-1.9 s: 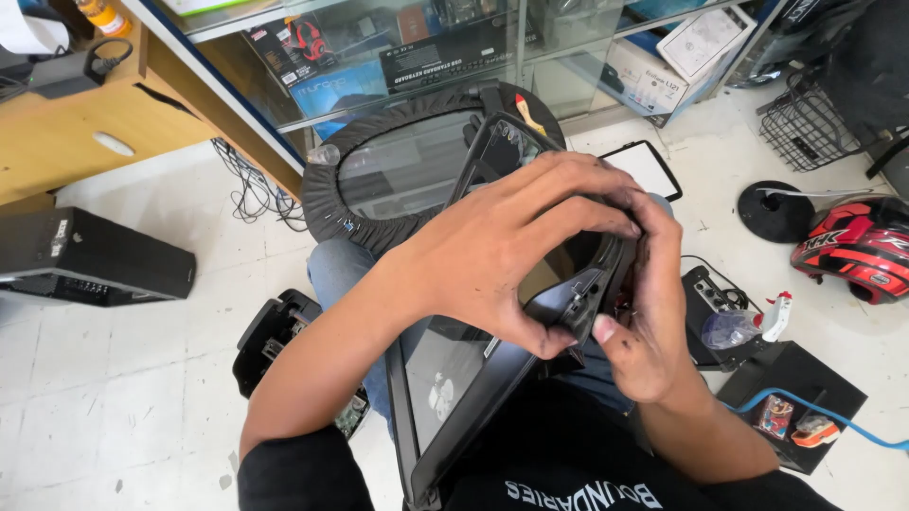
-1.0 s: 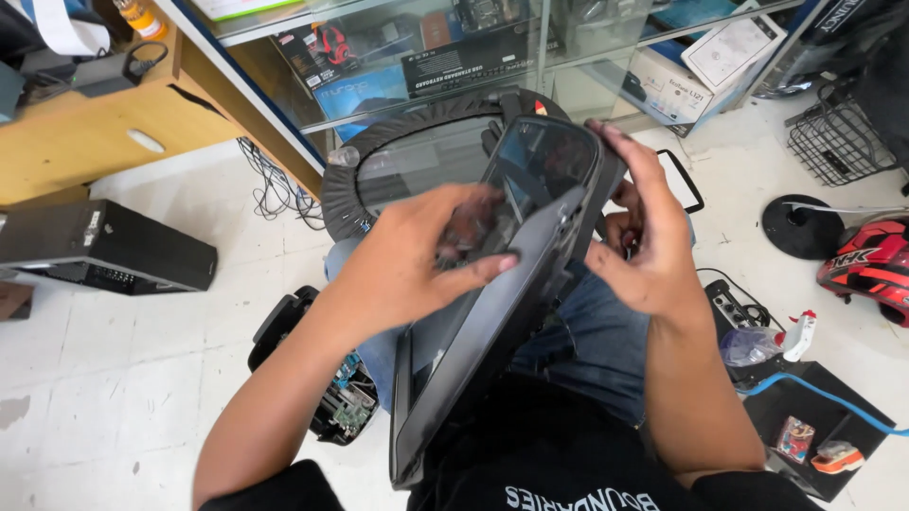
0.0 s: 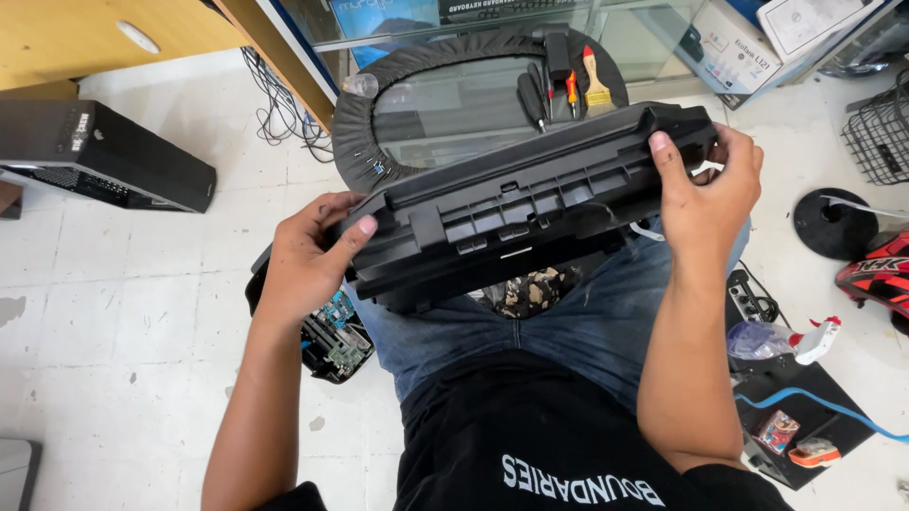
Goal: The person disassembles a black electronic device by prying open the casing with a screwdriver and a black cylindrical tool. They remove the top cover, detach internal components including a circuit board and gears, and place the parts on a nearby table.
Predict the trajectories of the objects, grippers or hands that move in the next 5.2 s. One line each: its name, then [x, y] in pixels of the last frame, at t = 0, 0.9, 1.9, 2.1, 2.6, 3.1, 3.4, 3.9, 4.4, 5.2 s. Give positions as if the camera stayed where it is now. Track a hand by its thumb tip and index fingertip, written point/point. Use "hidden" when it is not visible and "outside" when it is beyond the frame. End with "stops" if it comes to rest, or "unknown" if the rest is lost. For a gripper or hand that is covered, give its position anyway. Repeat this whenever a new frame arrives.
black plastic scanner unit with glass top: [518, 213] [501, 240] [508, 227] [507, 228] [508, 231] [510, 225] [514, 221] [516, 232] stops
small screwdriver with red and clear handle: [707, 170] hidden [550, 226] [549, 226] [549, 231] [551, 223] [551, 217] [557, 223] [559, 225] [551, 234]
left hand: [370, 226]/[365, 201] [398, 221]/[367, 172] [416, 214]/[390, 171] [417, 215]/[392, 173] [419, 215]/[400, 182] [426, 204]/[413, 175] [448, 195]/[436, 179] [517, 194]/[492, 198] [525, 195]/[502, 194] [425, 210]/[446, 195]
right hand: [658, 140]/[708, 128] [644, 219]/[673, 193] [568, 240]/[556, 228] [565, 248]/[555, 239] [560, 246]/[554, 237] [561, 229]/[556, 220] [557, 226]/[555, 218] [563, 232]/[559, 223] [568, 233]/[566, 223] [565, 250]/[565, 231]

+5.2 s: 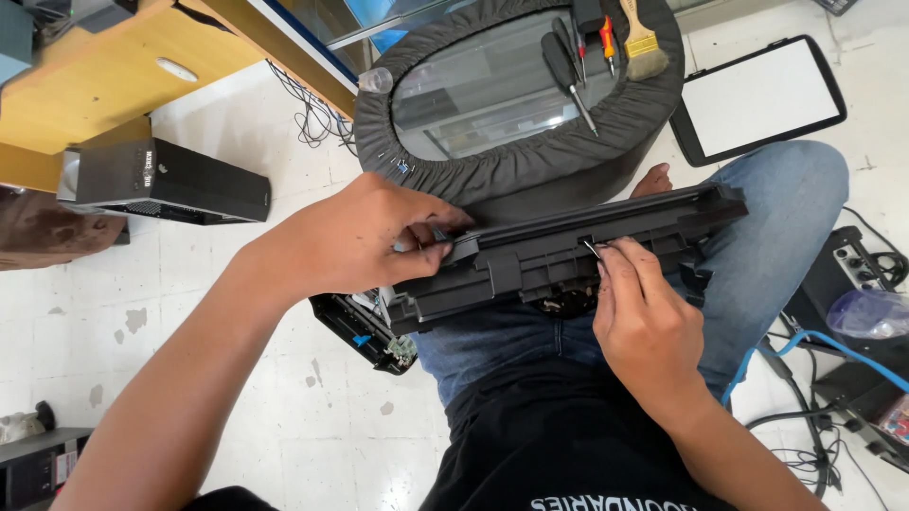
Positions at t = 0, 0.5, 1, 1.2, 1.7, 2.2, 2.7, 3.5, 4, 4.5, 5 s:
black plastic scanner unit with glass top: [557, 258] [560, 256] [560, 255] [558, 256] [567, 298] [562, 318] [559, 322] [563, 315] [563, 318] [515, 334] [532, 343]
small screwdriver with red and clear handle: [594, 250] [596, 245] [598, 248] [597, 251] [792, 238] [784, 265] [797, 278] [799, 246] [793, 260] [781, 270] [833, 296]
left hand: [436, 257]/[459, 231] [427, 259]/[488, 206] [444, 255]/[461, 233] [447, 258]/[462, 240] [438, 333]/[461, 302] [445, 396]/[468, 369] [453, 399]/[459, 385] [468, 422]/[483, 403] [458, 417]/[447, 410] [330, 367]/[331, 381] [360, 422]/[348, 423]
right hand: [612, 265]/[610, 246] [616, 266]/[611, 239] [616, 270]/[614, 243] [614, 270]/[614, 245] [760, 224]/[767, 211] [732, 276]/[754, 244] [743, 275]/[752, 258] [744, 242]/[764, 225] [748, 243]/[762, 229] [704, 257]/[738, 244] [822, 286]/[804, 275]

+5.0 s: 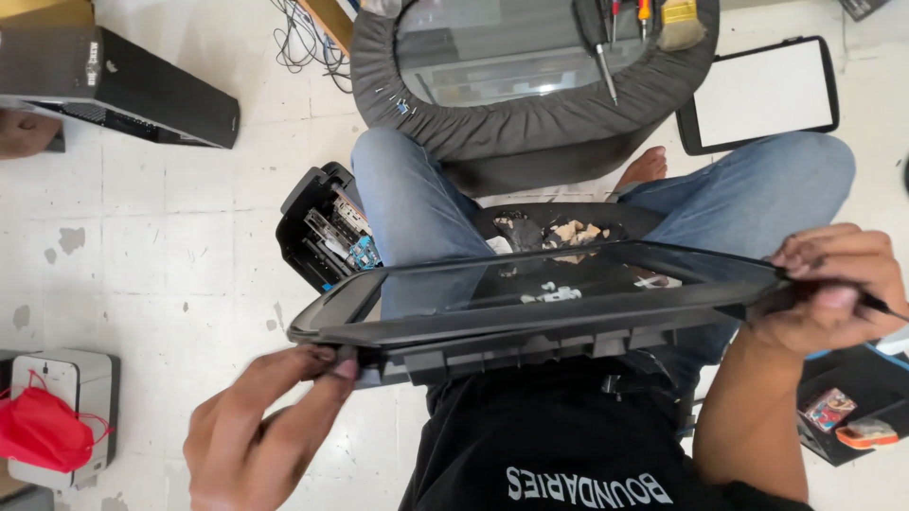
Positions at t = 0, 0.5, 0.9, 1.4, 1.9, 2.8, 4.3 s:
black plastic scanner unit with glass top: [540, 312] [536, 322] [557, 335] [516, 328] [531, 283] [485, 305] [492, 308]
small screwdriver with red and clear handle: [845, 294] [848, 301] [840, 305] [829, 310] [795, 301] [776, 334] [707, 346]
left hand: [350, 378]/[339, 380] [361, 407]/[332, 401] [377, 432]/[345, 437] [283, 334]/[252, 327] [404, 233]/[385, 216] [620, 332]/[587, 283] [591, 330]/[576, 301]
right hand: [839, 283]/[818, 270] [862, 324]/[815, 287] [889, 316]/[843, 303] [842, 315]/[785, 292] [773, 295]/[739, 287] [714, 318]/[703, 307] [732, 369]/[724, 325]

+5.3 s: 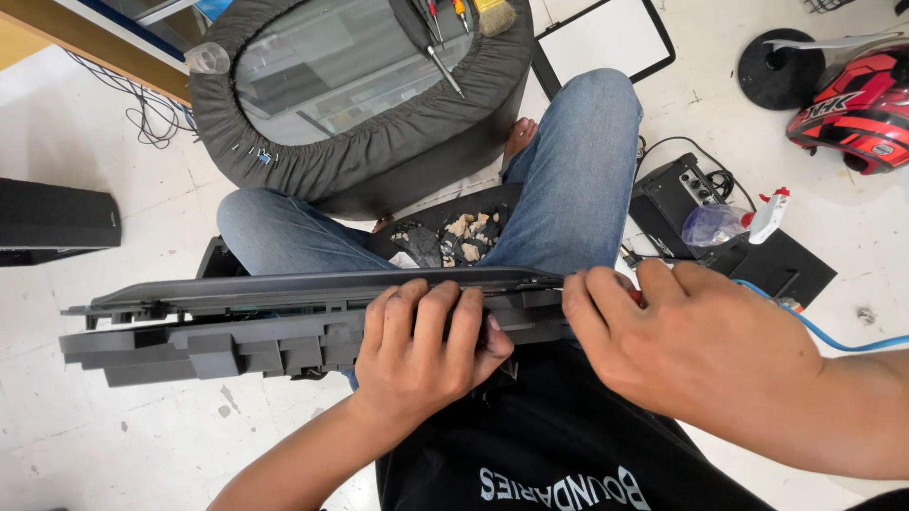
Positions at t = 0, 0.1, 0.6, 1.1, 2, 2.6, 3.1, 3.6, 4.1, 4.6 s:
black plastic scanner unit with glass top: [327, 324] [322, 326] [321, 327] [326, 345] [315, 336] [332, 354] [357, 352] [356, 352] [348, 356] [344, 352]
small screwdriver with red and clear handle: [632, 294] [623, 295] [629, 296] [623, 322] [603, 297] [573, 324] [635, 353] [651, 361] [661, 371] [596, 364]
left hand: [487, 309]/[464, 283] [488, 311]/[465, 284] [488, 311]/[465, 282] [511, 331]/[495, 301] [530, 330]/[498, 299] [543, 336]/[516, 338] [517, 359]/[519, 344] [533, 385]/[543, 377] [540, 380]/[542, 377] [539, 370]/[543, 363]
right hand: [626, 304]/[600, 265] [631, 314]/[598, 267] [628, 303]/[585, 262] [636, 333]/[597, 290] [615, 310]/[580, 268] [631, 347]/[593, 306] [629, 369]/[597, 335] [630, 378]/[597, 347] [658, 377]/[609, 340] [654, 390]/[616, 340]

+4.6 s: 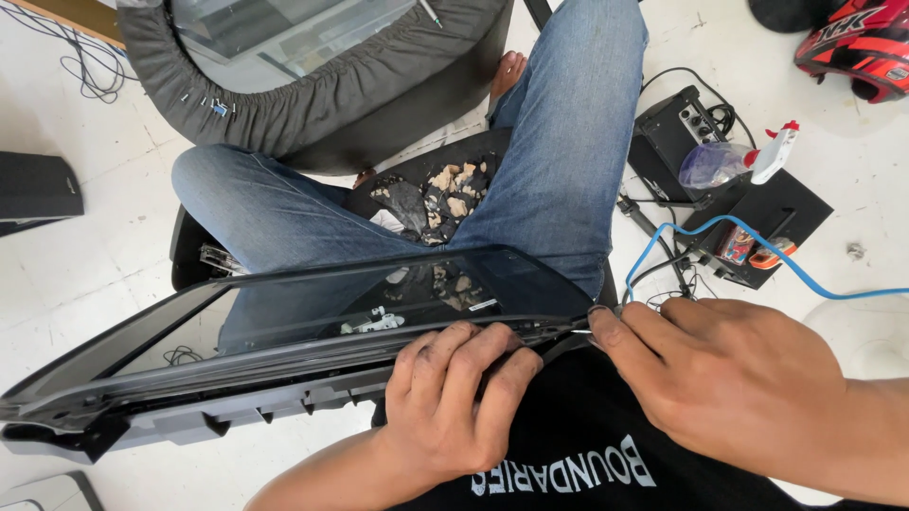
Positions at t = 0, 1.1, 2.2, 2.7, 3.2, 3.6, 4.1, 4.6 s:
black plastic scanner unit with glass top: [305, 345] [304, 359] [300, 334] [275, 268] [295, 245] [278, 252] [273, 239] [265, 224]
small screwdriver with red and clear handle: [585, 332] [591, 327] [699, 283] [540, 266] [484, 250] [453, 212] [452, 178] [439, 150]
left hand: [521, 347]/[525, 341] [504, 346]/[516, 342] [477, 286]/[492, 273] [423, 217]/[436, 198] [378, 235]/[327, 146] [325, 159]/[296, 123] [366, 234]/[299, 113] [354, 180]/[271, 98]
right hand: [648, 356]/[606, 306] [641, 342]/[631, 324] [673, 277]/[675, 258] [530, 289]/[528, 227] [446, 261]/[446, 213] [423, 217]/[424, 172] [428, 191]/[427, 146] [415, 168]/[414, 120]

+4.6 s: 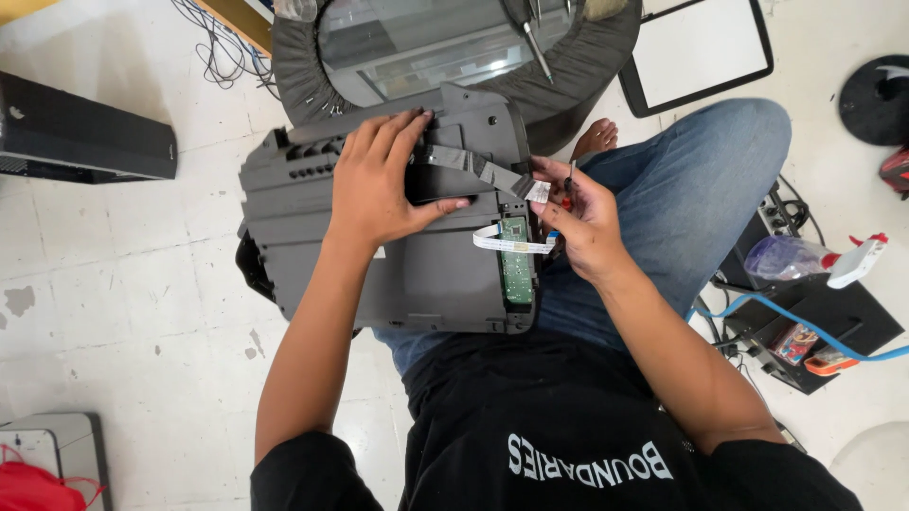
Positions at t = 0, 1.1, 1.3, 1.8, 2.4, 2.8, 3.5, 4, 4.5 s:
black plastic scanner unit with glass top: [391, 220] [375, 210] [371, 213] [379, 211] [370, 211] [370, 211] [370, 211] [370, 211] [355, 219]
small screwdriver with red and clear handle: [565, 196] [483, 41] [477, 45] [491, 57] stops
screwdriver with black cylindrical grip: [521, 20] [521, 20] [521, 20] [521, 20] outside outside [514, 108] [483, 135] [491, 116]
left hand: [473, 201]/[430, 111] [461, 183]/[409, 134] [458, 185]/[410, 138] [457, 203]/[400, 149] [434, 58]/[425, 25] [420, 64]/[420, 35] [442, 83]/[442, 52] [449, 113]/[461, 76] [486, 143]/[469, 93]
right hand: [527, 203]/[537, 160] [489, 65]/[486, 48] [489, 67]/[483, 52] [578, 23]/[576, 17] [542, 28]/[544, 20] [500, 86]/[497, 73] [489, 114]/[478, 102] [473, 122]/[476, 128] [461, 140]/[486, 90]

